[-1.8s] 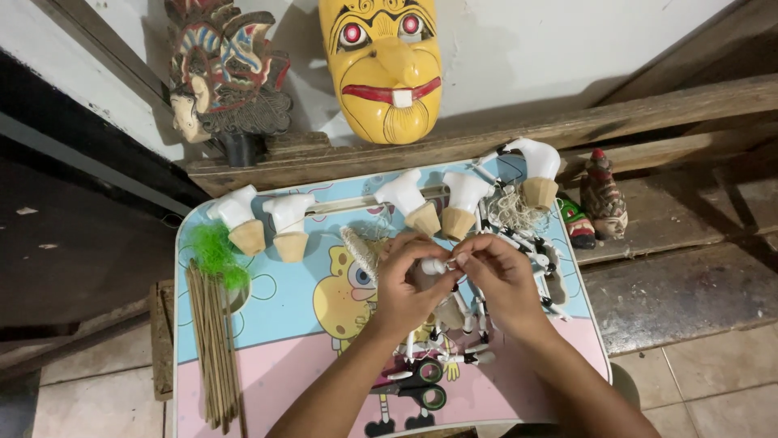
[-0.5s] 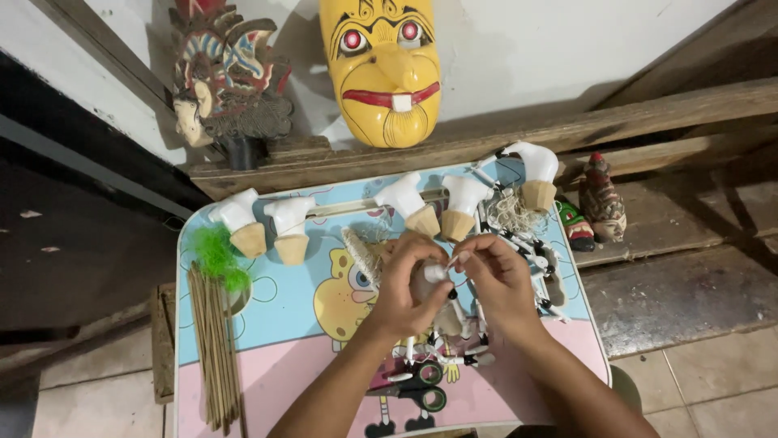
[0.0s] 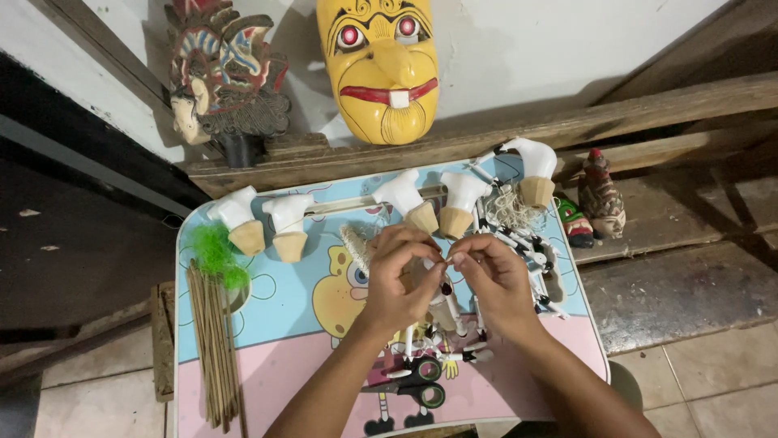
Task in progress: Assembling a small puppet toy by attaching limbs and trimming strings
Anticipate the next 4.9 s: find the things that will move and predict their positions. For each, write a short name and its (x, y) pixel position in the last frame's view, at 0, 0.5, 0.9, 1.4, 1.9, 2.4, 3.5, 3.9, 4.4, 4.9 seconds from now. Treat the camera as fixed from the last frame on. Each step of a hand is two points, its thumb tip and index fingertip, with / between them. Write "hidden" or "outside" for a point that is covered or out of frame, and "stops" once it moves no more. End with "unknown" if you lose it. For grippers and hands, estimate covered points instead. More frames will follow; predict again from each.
white wooden puppet torso with arms: (427, 279) (426, 280) (429, 275) (428, 280) (428, 279) (430, 273) (429, 264) (433, 264) (434, 259) (438, 256)
black scissors: (412, 382) (412, 382) (412, 382) (412, 382) (412, 382) (412, 382) (413, 388) (466, 331) (446, 283) (448, 286)
left hand: (443, 263)/(440, 263) (444, 269)/(443, 267) (434, 264)/(439, 259) (445, 269)/(441, 268) (446, 269)/(439, 273) (442, 254)/(436, 253) (410, 237)/(415, 236) (405, 234)/(411, 230) stops
right hand: (457, 256)/(453, 255) (462, 255)/(458, 258) (457, 258)/(455, 257) (454, 260)/(452, 259) (459, 257)/(457, 260) (460, 255)/(465, 238) (448, 394)/(428, 380) (480, 342)/(452, 326) (443, 312)/(432, 301) (453, 290)/(428, 312)

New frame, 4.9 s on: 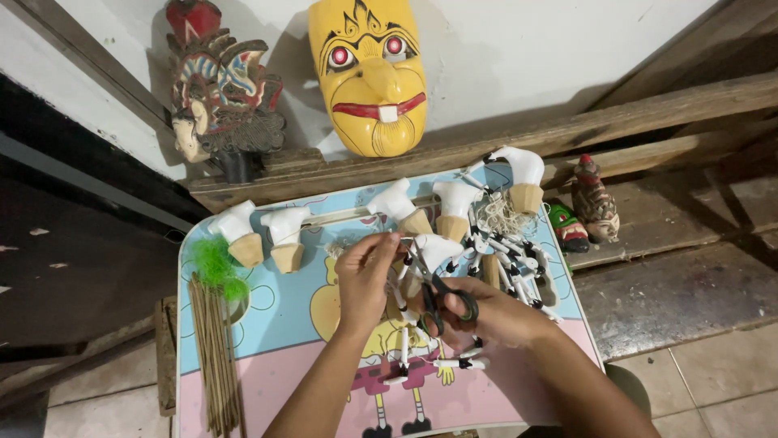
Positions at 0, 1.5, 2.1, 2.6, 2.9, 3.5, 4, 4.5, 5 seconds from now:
white wooden puppet torso with arms: (429, 260) (435, 259) (436, 259) (439, 262) (422, 269) (428, 266) (434, 268) (410, 263) (371, 278)
black scissors: (438, 290) (437, 279) (437, 281) (438, 276) (448, 263) (464, 283) (476, 267) (496, 249) (420, 310)
left hand: (396, 237)/(401, 237) (408, 242)/(418, 243) (408, 240)/(418, 244) (411, 244)/(420, 246) (393, 235)/(401, 238) (427, 267)/(401, 234) (436, 282)/(408, 226) (400, 276)/(355, 211) (348, 290)/(369, 225)
right hand: (442, 292)/(420, 315) (443, 281)/(426, 297) (439, 283)/(428, 300) (437, 280)/(427, 299) (438, 271)/(432, 279) (466, 308)/(460, 273) (473, 283)/(470, 246) (475, 252)/(500, 221) (427, 331)/(430, 309)

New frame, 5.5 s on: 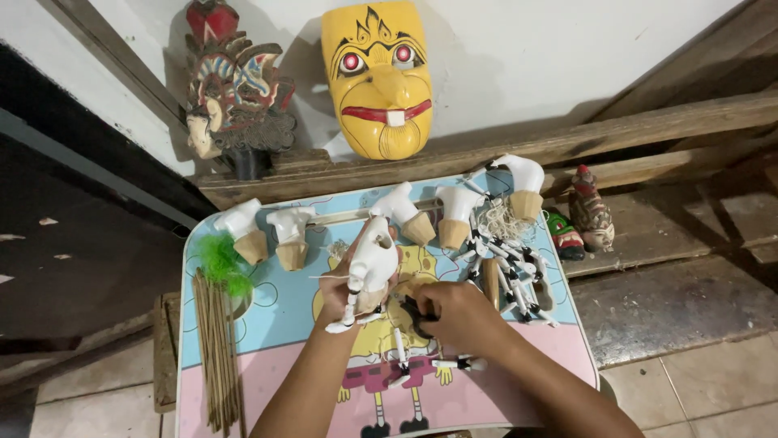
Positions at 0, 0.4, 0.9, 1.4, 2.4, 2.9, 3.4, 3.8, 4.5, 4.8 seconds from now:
white wooden puppet torso with arms: (372, 268) (377, 265) (399, 267) (414, 257) (450, 239) (465, 226) (486, 214) (489, 202) (450, 180) (447, 179)
left hand: (361, 269)/(382, 214) (360, 262)/(387, 214) (384, 274)/(392, 220) (404, 264)/(390, 225) (402, 277)/(413, 225) (420, 309)/(435, 222) (402, 297)/(422, 216) (374, 261)/(400, 218) (374, 263)/(401, 218) (374, 261)/(401, 212)
right hand: (421, 328)/(424, 315) (423, 329)/(424, 321) (401, 318)/(411, 270) (406, 306)/(414, 252) (460, 256)/(443, 253) (492, 261)/(485, 251) (507, 226)/(469, 222) (496, 212)/(472, 206) (449, 194)/(447, 194) (445, 203)/(444, 192)

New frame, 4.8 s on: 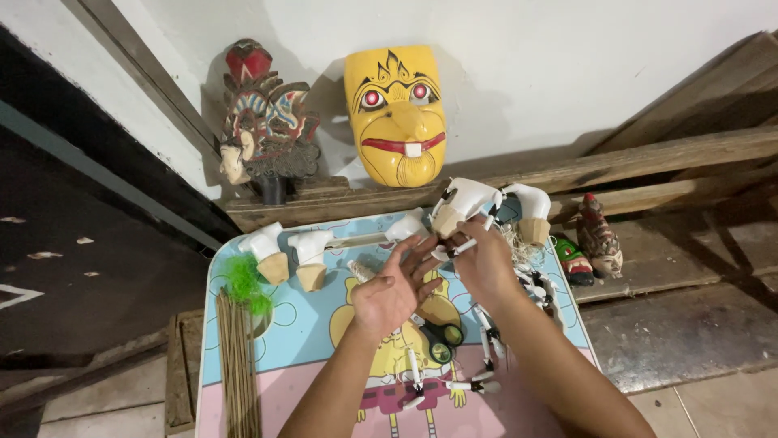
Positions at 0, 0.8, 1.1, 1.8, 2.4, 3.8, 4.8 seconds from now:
white wooden puppet torso with arms: (461, 206) (468, 214) (479, 211) stops
white wooden puppet torso with arms: (532, 213) (532, 213) (532, 213) (532, 213) (534, 213) (576, 202) (462, 203)
right hand: (460, 228)/(459, 217) (453, 249)/(469, 233) (465, 256)/(484, 242) (516, 255)/(534, 243) (521, 239)/(550, 224) (540, 244)/(574, 214) (463, 240)/(482, 206)

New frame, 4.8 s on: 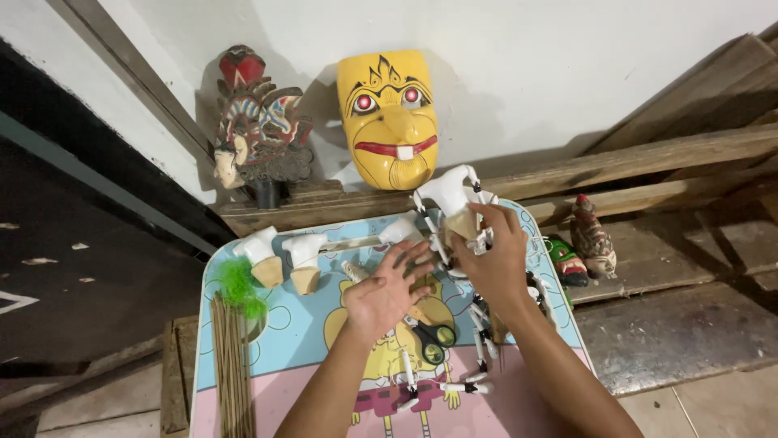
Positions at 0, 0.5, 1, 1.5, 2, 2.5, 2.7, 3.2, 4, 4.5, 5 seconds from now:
white wooden puppet torso with arms: (452, 203) (434, 208) (422, 212) stops
black and white jointed puppet arm: (410, 380) (410, 380) (410, 380) (410, 380) (410, 380) (408, 387) (404, 388) (416, 285) (435, 287) (424, 285) (420, 283)
black and white jointed puppet arm: (469, 388) (469, 388) (469, 388) (469, 388) (469, 388) (469, 388) (469, 388) (469, 388) (469, 388) (458, 382) (457, 348)
left hand: (387, 279)/(410, 241) (387, 281)/(410, 240) (385, 284)/(410, 245) (403, 299)/(427, 262) (407, 301)/(422, 275) (397, 286)/(414, 268) (396, 289)/(413, 269) (398, 287)/(416, 258) (428, 289)/(430, 283) (419, 286)/(429, 274) (418, 285)/(428, 265)
right hand: (455, 240)/(473, 207) (445, 237)/(457, 211) (464, 250)/(461, 243) (435, 340)/(439, 320) (420, 351)/(428, 313) (410, 374)/(397, 372) (411, 370)/(404, 378) (428, 306)/(427, 288) (447, 292)/(443, 278) (455, 392)/(461, 380) (452, 361)/(450, 355)

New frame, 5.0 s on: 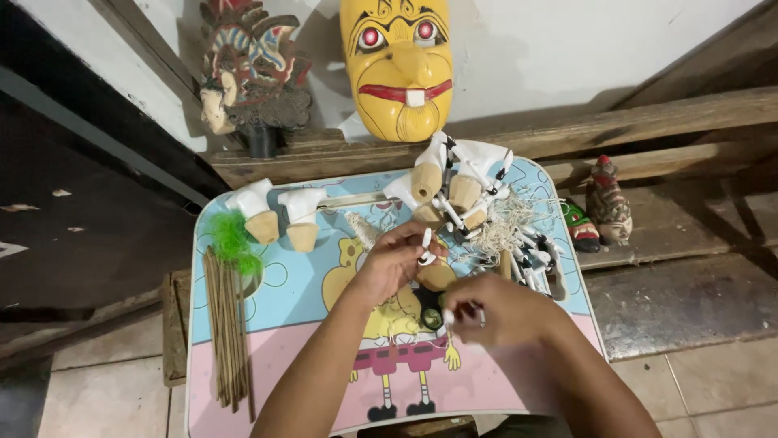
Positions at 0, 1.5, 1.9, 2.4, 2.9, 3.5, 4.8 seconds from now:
black and white jointed puppet arm: (425, 248) (444, 248) (447, 251) hidden hidden hidden hidden
black and white jointed puppet arm: (462, 318) (473, 234) (470, 238) (469, 237) (465, 247) (460, 239) (453, 235)
left hand: (423, 251)/(434, 230) (442, 258)/(445, 241) (450, 262)/(450, 247) (447, 260)/(448, 247) (448, 262)/(449, 251) (453, 260)/(452, 249) (454, 256)/(448, 245)
right hand: (457, 331)/(455, 325) (455, 249)/(467, 241) (452, 254)/(466, 242) (452, 253)/(463, 244) (450, 254)/(459, 251) (447, 255)/(459, 250) (445, 254)/(450, 243)

